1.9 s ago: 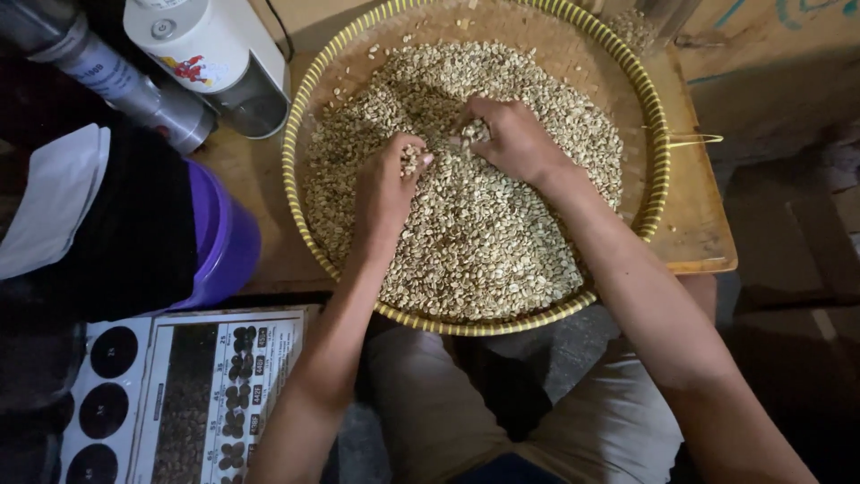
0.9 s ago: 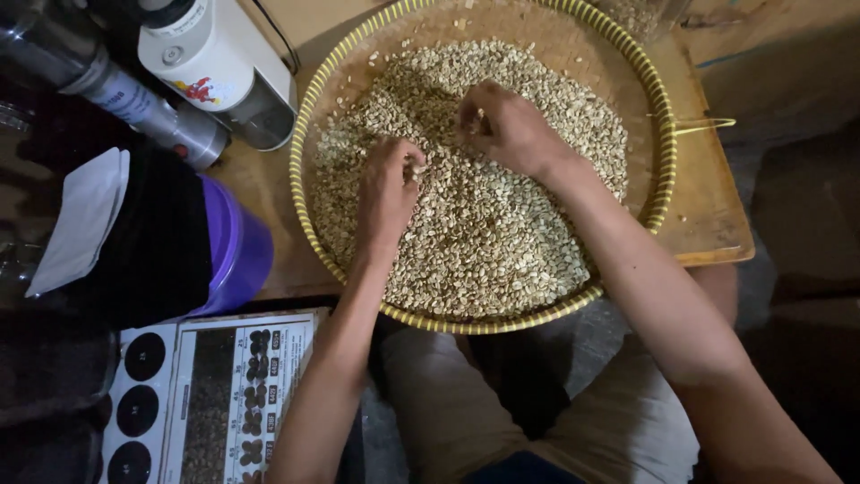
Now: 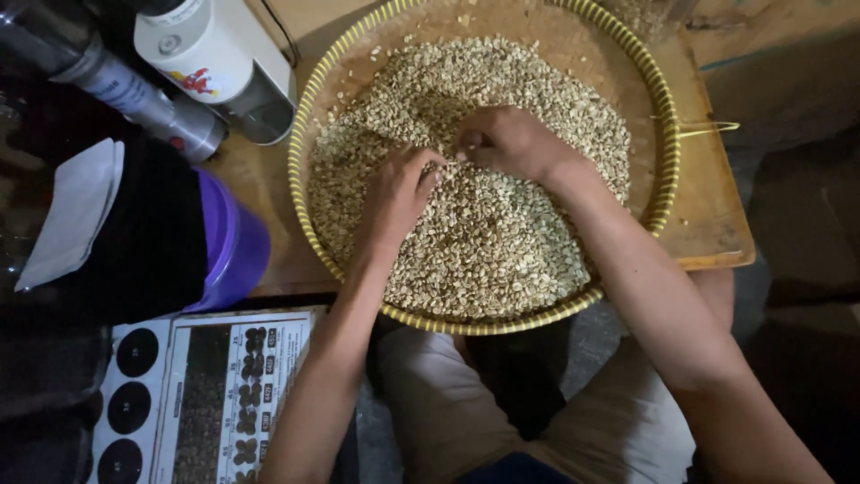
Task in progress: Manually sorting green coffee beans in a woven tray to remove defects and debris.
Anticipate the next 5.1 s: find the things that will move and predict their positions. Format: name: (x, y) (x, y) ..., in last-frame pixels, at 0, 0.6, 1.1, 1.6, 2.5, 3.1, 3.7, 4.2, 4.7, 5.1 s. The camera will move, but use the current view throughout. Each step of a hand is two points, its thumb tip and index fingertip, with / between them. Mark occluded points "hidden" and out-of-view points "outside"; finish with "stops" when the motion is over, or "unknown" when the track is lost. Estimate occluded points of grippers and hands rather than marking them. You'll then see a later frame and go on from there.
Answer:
pile of green coffee beans: (469, 177) (463, 178) (461, 182) (461, 181) (455, 177) (459, 177) (455, 176) (449, 182) stops
left hand: (434, 177)/(439, 163) (432, 175)/(437, 159) (416, 163)/(427, 145) (461, 210)/(420, 135) (395, 151)/(387, 133) (386, 157)/(397, 128) (389, 160)/(399, 117) (389, 159)/(398, 125) (404, 160)/(405, 132) (413, 168)/(411, 154)
right hand: (468, 159)/(468, 150) (462, 159)/(461, 154) (444, 196)/(435, 150) (450, 139)/(435, 129) (448, 121)/(424, 109) (448, 118)/(437, 108) (454, 124)/(451, 128) (429, 179)/(425, 164) (432, 180)/(426, 166) (440, 110)/(434, 119)

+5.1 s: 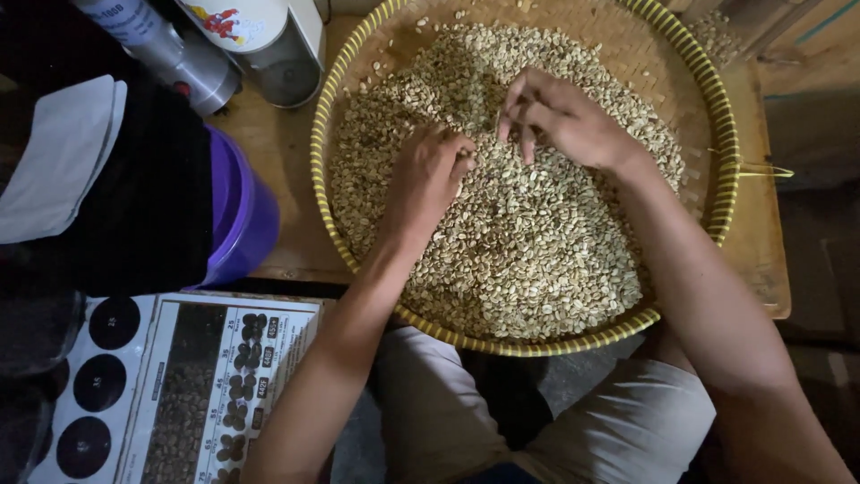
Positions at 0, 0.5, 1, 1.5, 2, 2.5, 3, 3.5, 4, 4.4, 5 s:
pile of green coffee beans: (505, 181) (502, 180) (504, 180) (504, 178) (507, 176) (504, 181) (509, 181) (508, 184) (508, 184) (525, 191) (526, 183)
left hand: (465, 162)/(466, 147) (462, 163)/(464, 148) (457, 157)/(465, 151) (459, 159)/(466, 152) (473, 157)/(474, 144) (456, 152)/(477, 139) (446, 138)/(463, 123) (470, 144)/(474, 127) (500, 158)/(504, 178) (489, 129)/(495, 141) (503, 149)/(497, 202)
right hand: (517, 106)/(507, 115) (522, 94)/(514, 104) (522, 102)/(507, 108) (516, 107)/(512, 108) (533, 97)/(529, 99) (529, 108)/(519, 104) (502, 140)/(491, 151) (552, 62)/(540, 68) (568, 40)/(561, 49) (572, 238)/(567, 263) (544, 69)/(519, 71)

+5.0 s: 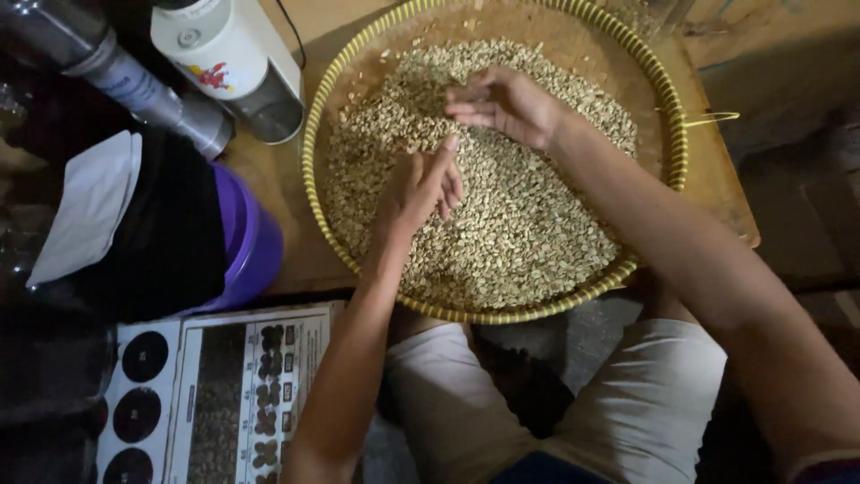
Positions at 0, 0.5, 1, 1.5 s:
left hand: (451, 146)/(458, 195) (456, 143)/(458, 151) (459, 166)/(465, 152) (459, 166)/(462, 154)
right hand: (477, 82)/(459, 87) (516, 72)/(503, 79) (496, 99)/(488, 102) (504, 115)/(491, 128)

